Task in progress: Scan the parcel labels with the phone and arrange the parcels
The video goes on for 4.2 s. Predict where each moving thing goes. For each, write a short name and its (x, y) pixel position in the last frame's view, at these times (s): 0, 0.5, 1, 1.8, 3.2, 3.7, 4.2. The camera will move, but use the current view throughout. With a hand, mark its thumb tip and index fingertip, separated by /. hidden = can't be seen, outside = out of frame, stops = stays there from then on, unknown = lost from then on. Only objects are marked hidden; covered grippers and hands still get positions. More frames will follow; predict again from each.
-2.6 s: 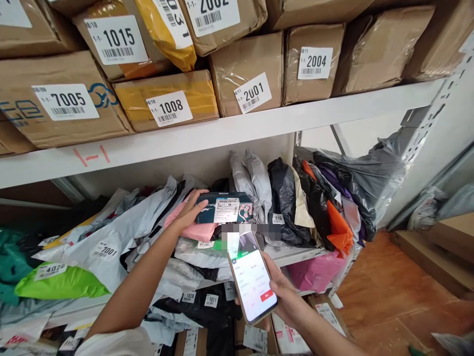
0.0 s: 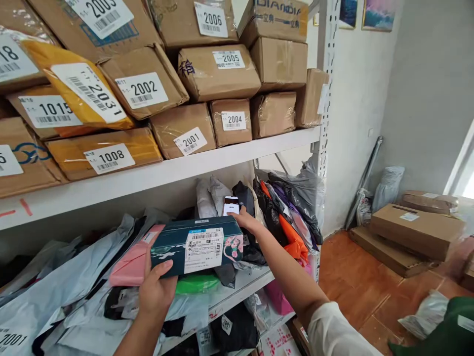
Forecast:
smartphone: (231, 207) (268, 237) hidden hidden hidden hidden outside
dark teal printed box: (197, 245) (266, 213) (388, 91) (353, 27) hidden hidden hidden
left hand: (168, 257)/(163, 229) (238, 218)/(227, 202) (252, 252)/(264, 234) (254, 249)/(266, 234) outside unknown
right hand: (231, 207)/(230, 206) (309, 231)/(306, 195) (401, 119)/(472, 82) (354, 33)/outside outside unknown

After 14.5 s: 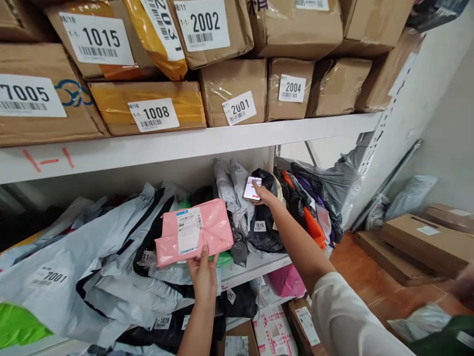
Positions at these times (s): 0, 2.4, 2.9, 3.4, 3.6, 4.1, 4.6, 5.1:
smartphone: (253, 189) (275, 196) (275, 196) (275, 196) (290, 262) (294, 264) (289, 271) (283, 267)
pink wrapped parcel: (194, 231) outside outside outside hidden hidden hidden hidden
right hand: (252, 183)/(251, 185) outside outside (451, 37)/outside (375, 210)/(401, 195) (277, 281)/(286, 264) (291, 291)/(290, 281) (283, 293)/(286, 280)

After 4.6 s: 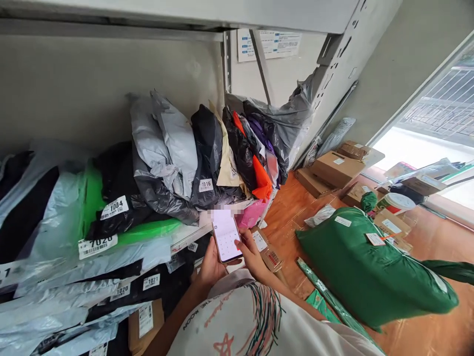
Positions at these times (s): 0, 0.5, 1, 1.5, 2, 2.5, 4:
smartphone: (226, 236) (216, 237) (216, 242) (216, 245) (215, 248) (214, 251) hidden
left hand: (216, 237)/(227, 230) (208, 242)/(219, 231) (207, 245)/(218, 233) (209, 246)/(216, 234) (215, 259)/(215, 234) (213, 271)/(218, 236) (228, 162)/(228, 151)
right hand: (235, 243)/(235, 233) (227, 247)/(231, 234) (229, 245)/(224, 234) (229, 248)/(224, 238) (234, 254)/(226, 236) (228, 247)/(225, 241) unknown

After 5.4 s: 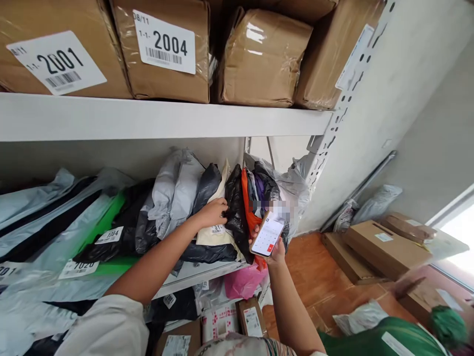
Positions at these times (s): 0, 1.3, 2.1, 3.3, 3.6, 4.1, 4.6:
smartphone: (269, 232) (273, 252) (240, 302) (242, 269) (243, 268) (246, 278) (246, 283)
cream mailer bag: (215, 220) (213, 201) stops
black plastic mailer bag: (236, 206) (231, 202) (230, 199) stops
left hand: (227, 217)/(228, 215) (249, 217)/(249, 213) (238, 220)/(254, 221) (246, 225)/(255, 218) (247, 226)/(255, 218) (241, 224)/(255, 217) (240, 223)/(255, 217)
right hand: (279, 239)/(261, 225) (277, 257)/(266, 245) (257, 299)/(243, 282) (265, 267)/(245, 253) (265, 268)/(246, 251) (255, 304)/(252, 263) (250, 333)/(251, 268)

